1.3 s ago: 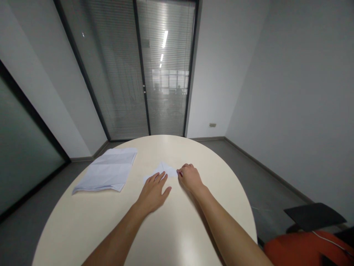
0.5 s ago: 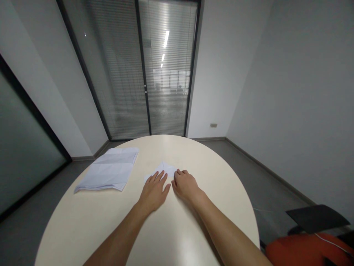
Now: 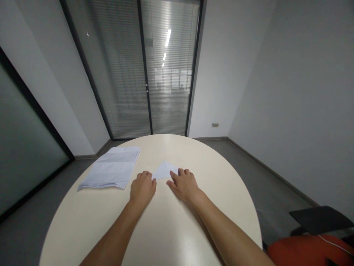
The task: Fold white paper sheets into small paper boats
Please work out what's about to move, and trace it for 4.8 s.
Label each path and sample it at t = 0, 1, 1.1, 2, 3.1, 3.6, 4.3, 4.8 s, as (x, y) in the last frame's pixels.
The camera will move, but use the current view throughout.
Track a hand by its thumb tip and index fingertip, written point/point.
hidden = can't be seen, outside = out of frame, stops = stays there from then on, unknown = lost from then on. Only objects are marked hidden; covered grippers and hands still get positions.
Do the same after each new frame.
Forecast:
left hand: (153, 178)/(152, 177) (150, 176)/(151, 170) (150, 175)/(151, 169) (154, 180)/(154, 182) (156, 181)/(156, 180) (156, 180)/(156, 178) stops
right hand: (169, 181)/(171, 173) (170, 181)/(172, 173) (171, 181)/(173, 173) (175, 178)/(178, 175) (177, 177)/(181, 176) (177, 176)/(181, 177) (179, 175)/(181, 176) (185, 172)/(181, 168)

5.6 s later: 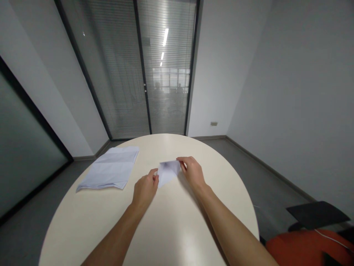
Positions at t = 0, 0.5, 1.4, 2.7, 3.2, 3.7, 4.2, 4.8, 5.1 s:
left hand: (155, 177)/(157, 171) (158, 178)/(156, 163) (160, 183)/(165, 176) (165, 186)/(169, 184) (161, 190)/(169, 188) (162, 186)/(167, 179) stops
right hand: (182, 163)/(176, 160) (174, 169)/(166, 168) (170, 184)/(165, 183) (168, 187)/(168, 171) (166, 191)/(168, 170) (166, 185)/(172, 168) (166, 186)/(169, 172) (167, 186)/(172, 185) (169, 181)/(172, 182)

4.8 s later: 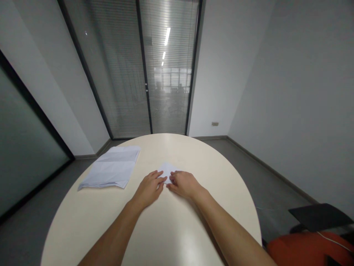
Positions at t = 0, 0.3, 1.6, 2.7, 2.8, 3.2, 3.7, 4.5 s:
right hand: (169, 185)/(173, 185) (170, 181)/(173, 182) (174, 186)/(170, 187) (175, 188)/(171, 178) (175, 189)/(171, 177) (174, 189)/(171, 178) (174, 185)/(172, 178) (176, 179)/(175, 181)

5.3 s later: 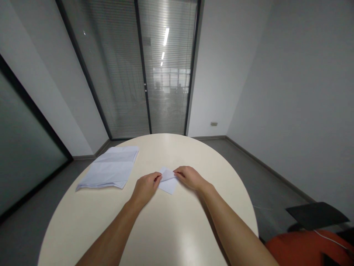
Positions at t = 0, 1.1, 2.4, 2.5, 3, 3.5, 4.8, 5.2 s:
left hand: (160, 177)/(162, 177) (158, 176)/(160, 173) (162, 181)/(165, 179) (162, 181)/(166, 178) (165, 183)/(166, 178) (162, 182)/(164, 175) stops
right hand: (175, 174)/(172, 176) (174, 173)/(172, 173) (175, 176)/(171, 177) (176, 176)/(172, 177) (170, 182)/(170, 176) (174, 177)/(175, 173) (175, 172)/(179, 175) (175, 171)/(175, 171)

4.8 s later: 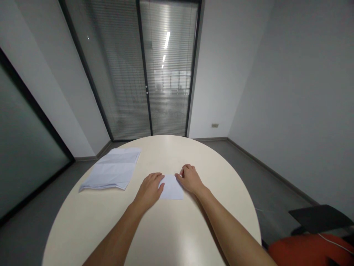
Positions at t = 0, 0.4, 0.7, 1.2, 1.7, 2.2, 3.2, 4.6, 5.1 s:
small folded white paper: (171, 187) (172, 187) (172, 190) (166, 182) (166, 177) (168, 175) (171, 184) stops
left hand: (162, 183)/(165, 177) (162, 183)/(166, 175) (163, 181)/(166, 172) (157, 173)/(159, 174) (155, 171)/(156, 171) (155, 180)/(161, 176) (166, 189)/(171, 184) (168, 194)/(176, 187) (173, 201)/(176, 187)
right hand: (177, 174)/(180, 176) (176, 172)/(177, 172) (173, 175)/(173, 173) (172, 177)/(173, 166) (173, 177)/(173, 169) (178, 177)/(174, 177) (174, 180)/(169, 172) (178, 176)/(172, 174) (178, 176)/(172, 171)

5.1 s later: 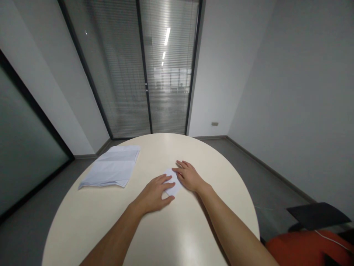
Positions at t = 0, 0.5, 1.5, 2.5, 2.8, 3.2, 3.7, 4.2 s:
small folded white paper: (173, 183) (171, 178) (168, 177) (167, 173) (167, 172) (168, 175) stops
left hand: (172, 198)/(175, 184) (170, 191)/(172, 180) (168, 189)/(168, 175) (164, 180)/(166, 179) (161, 177)/(164, 178) (161, 177)/(163, 174) (159, 180)/(163, 172) (159, 181)/(165, 176)
right hand: (178, 174)/(172, 169) (178, 173)/(173, 170) (178, 181)/(170, 178) (175, 175)/(172, 177) (175, 172)/(172, 174) (175, 172)/(172, 171) (175, 173)/(170, 169) (175, 175)/(169, 175)

